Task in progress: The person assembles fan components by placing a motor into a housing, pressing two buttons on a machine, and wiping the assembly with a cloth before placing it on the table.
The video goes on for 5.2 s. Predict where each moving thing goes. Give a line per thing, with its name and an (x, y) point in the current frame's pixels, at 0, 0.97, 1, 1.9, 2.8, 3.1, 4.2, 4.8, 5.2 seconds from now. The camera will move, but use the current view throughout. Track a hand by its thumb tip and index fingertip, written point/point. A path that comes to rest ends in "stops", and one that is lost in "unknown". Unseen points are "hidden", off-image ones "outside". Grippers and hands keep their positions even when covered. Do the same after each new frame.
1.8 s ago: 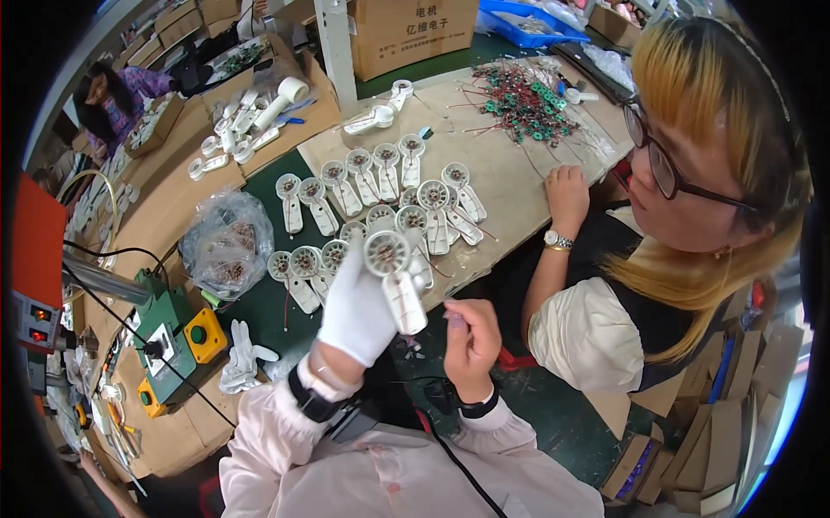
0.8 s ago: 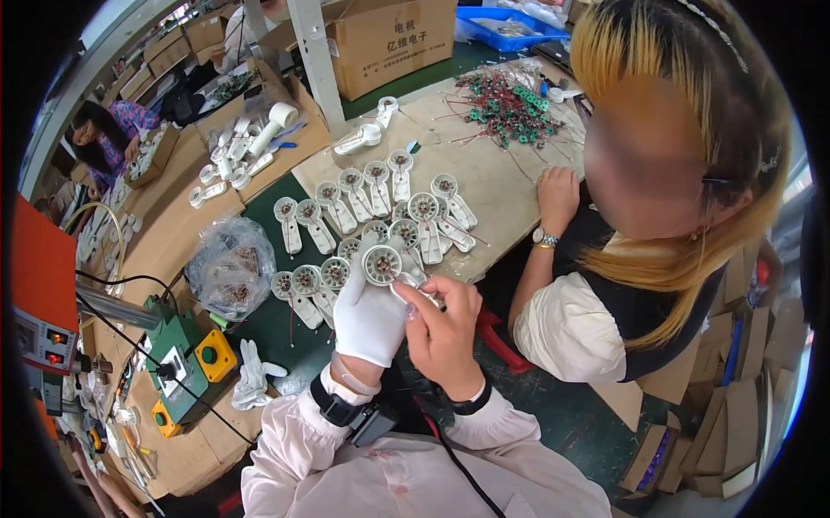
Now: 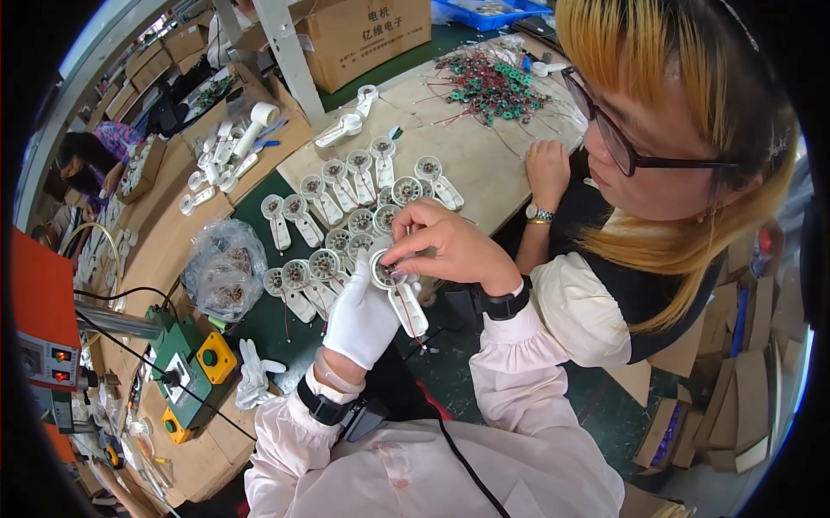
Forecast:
white fan housing with motor: (398, 289) (397, 286) (396, 285) (348, 324) (295, 392) (302, 394) (283, 430) (271, 458) (271, 441)
left hand: (359, 257)/(394, 248) (355, 252)/(393, 243) (355, 252)/(392, 243) (298, 295)/(335, 272) (252, 364)/(285, 346) (259, 366)/(293, 348) (233, 402)/(259, 382) (231, 434)/(252, 415) (231, 418)/(252, 397)
right hand: (402, 274)/(386, 260) (394, 273)/(385, 258) (393, 272)/(384, 257) (414, 300)/(402, 290) (398, 317)/(382, 299) (412, 268)/(411, 250) (298, 409)/(288, 405) (268, 447)/(253, 436) (276, 432)/(243, 419)

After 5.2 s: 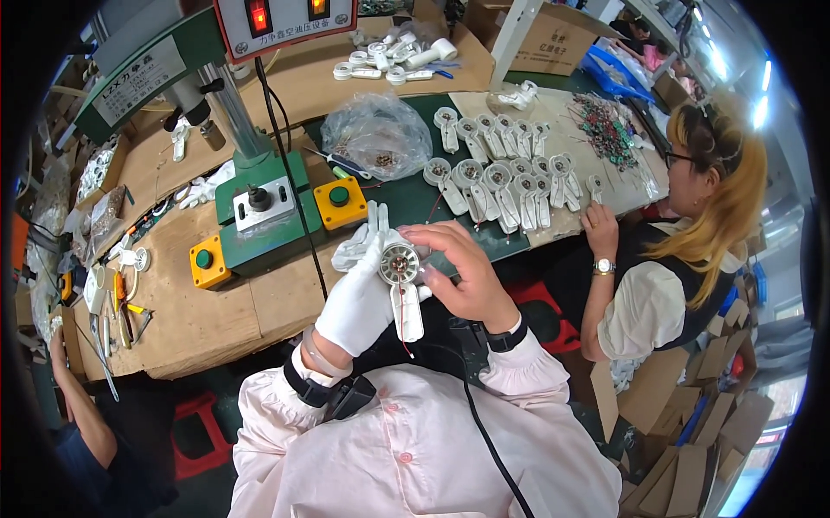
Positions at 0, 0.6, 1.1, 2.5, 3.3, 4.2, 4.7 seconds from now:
white fan housing with motor: (403, 286) (284, 269) (254, 217) stops
small copper bushing: hidden hidden hidden hidden hidden (320, 175) (240, 196)
left hand: (371, 240)/(405, 230) (253, 264)/(289, 241) (239, 251)/(265, 226) (233, 287)/(203, 255) (197, 290)/(175, 279) (198, 312)/(171, 303) (206, 310)/(175, 296)
right hand: (424, 272)/(410, 237) (285, 258)/(266, 207) (255, 204)/(241, 168) (351, 227)/(339, 199) (381, 154)/(384, 156) (319, 179)/(320, 170) (244, 194)/(241, 189)

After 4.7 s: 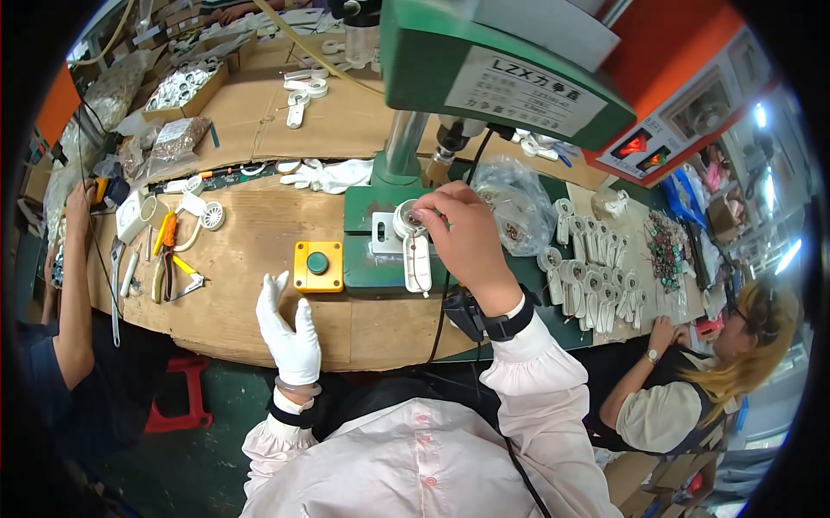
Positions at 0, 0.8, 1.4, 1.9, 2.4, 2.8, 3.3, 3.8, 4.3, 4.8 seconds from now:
white fan housing with motor: (415, 243) (415, 243) (415, 243) (415, 243) (415, 243) (415, 243) (417, 248) (425, 239) (298, 141) (331, 109)
left hand: (301, 303)/(268, 275) (305, 305)/(269, 279) (329, 301)/(295, 269) (344, 301)/(320, 259) (337, 316)/(299, 285) (375, 274)/(400, 262) (391, 271)/(423, 265) (423, 274)/(429, 271) (287, 153)/(290, 158) (295, 134)/(306, 132)
right hand: (420, 213)/(418, 206) (423, 216)/(421, 210) (498, 268)/(499, 247) (482, 283)/(488, 253) (498, 317)/(505, 294) (517, 320)/(523, 297) (511, 319)/(518, 297) (508, 316)/(510, 295) (511, 320)/(512, 299) (545, 308)/(562, 293)

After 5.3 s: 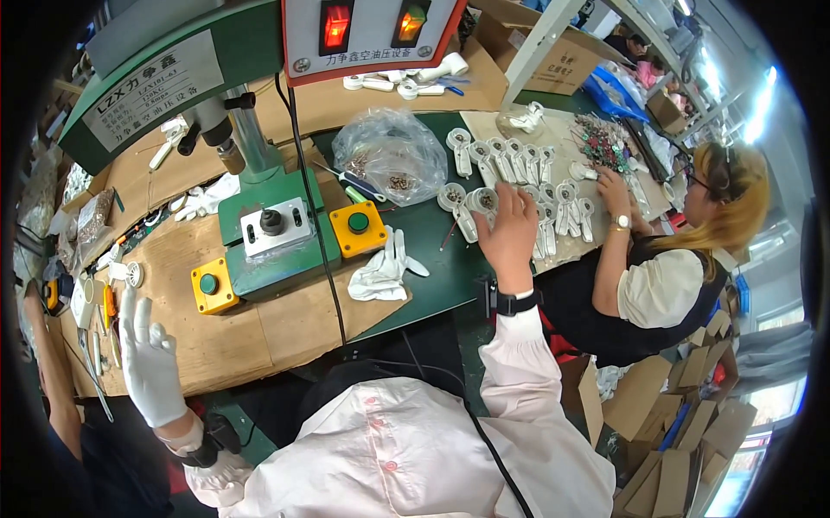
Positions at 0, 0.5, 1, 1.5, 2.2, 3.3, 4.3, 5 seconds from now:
white fan housing with motor: (486, 211) (380, 291) (339, 337) (340, 340) (339, 337) (324, 334) (269, 247) (271, 247)
left hand: (123, 327)/(129, 294) (316, 301)/(345, 273) (301, 307)/(339, 286) (307, 313)/(339, 291) (304, 309)/(332, 289) (285, 303)/(322, 287) (243, 272)/(279, 244) (231, 324)/(186, 299)
right hand: (482, 212)/(499, 186) (369, 293)/(374, 232) (364, 317)/(344, 291) (346, 331)/(329, 316) (337, 326)/(329, 312) (328, 332)/(302, 287) (275, 235)/(257, 194) (369, 263)/(359, 234)

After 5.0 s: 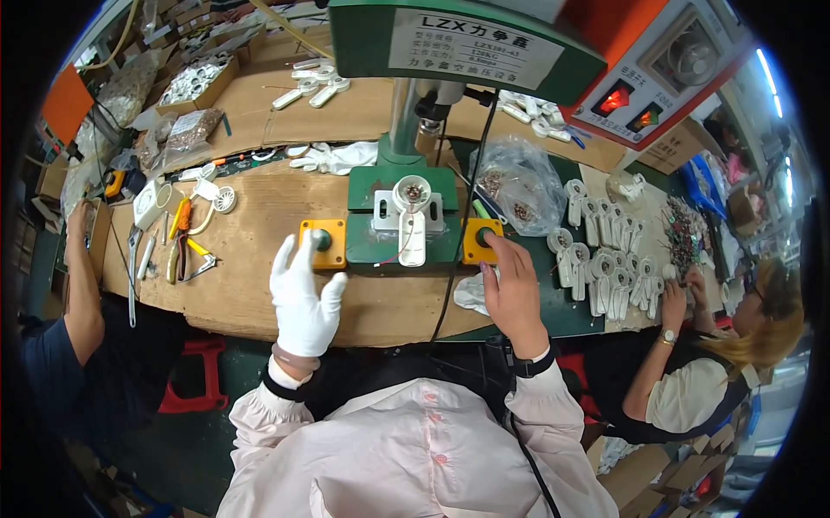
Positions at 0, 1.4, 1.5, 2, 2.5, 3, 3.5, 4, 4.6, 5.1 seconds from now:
small copper bushing: hidden (523, 208) (523, 208) (488, 203) (409, 191) hidden hidden hidden hidden hidden
left hand: (345, 276)/(304, 235) (300, 273)/(278, 248) unknown
right hand: (489, 265)/(491, 237) (526, 208)/(526, 203) (527, 208)/(527, 203) (494, 205)/(495, 200) (413, 190)/(413, 185) (451, 203)/(443, 180) (476, 264)/(488, 234) (480, 300)/(492, 274) (478, 306)/(477, 292) (477, 305)/(477, 292)

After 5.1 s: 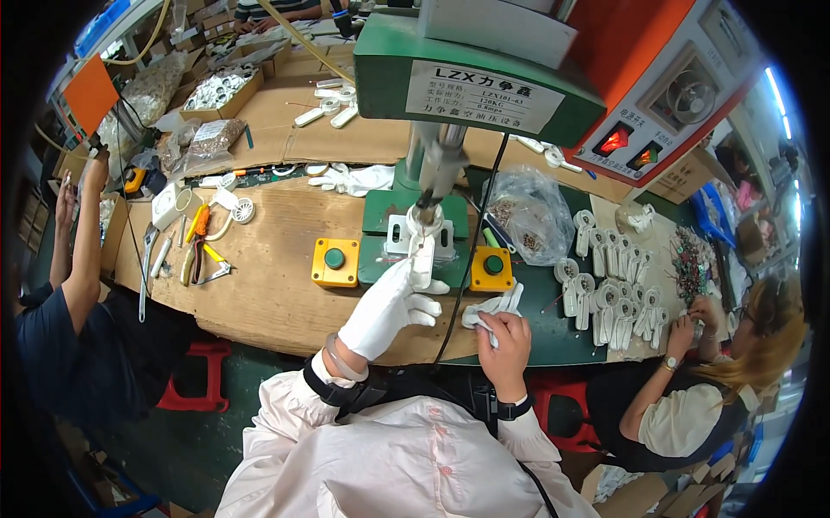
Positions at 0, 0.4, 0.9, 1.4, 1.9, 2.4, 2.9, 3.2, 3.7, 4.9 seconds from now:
white fan housing with motor: (423, 243) (420, 236) (332, 139) (354, 120) hidden hidden hidden hidden hidden hidden
loose white work glove: (493, 310) (489, 312) (483, 310) (472, 295) (462, 291) (458, 298) (457, 294) (454, 298) (454, 292) (453, 290)
left hand: (404, 267)/(430, 262) (409, 266)/(424, 271) (322, 154)/(323, 161) (365, 133)/(363, 121) (351, 107)/(347, 96) (361, 236)/(363, 223) (368, 229)/(362, 225) (366, 228)/(362, 224) (355, 230)/(357, 220) (366, 234)/(364, 226)

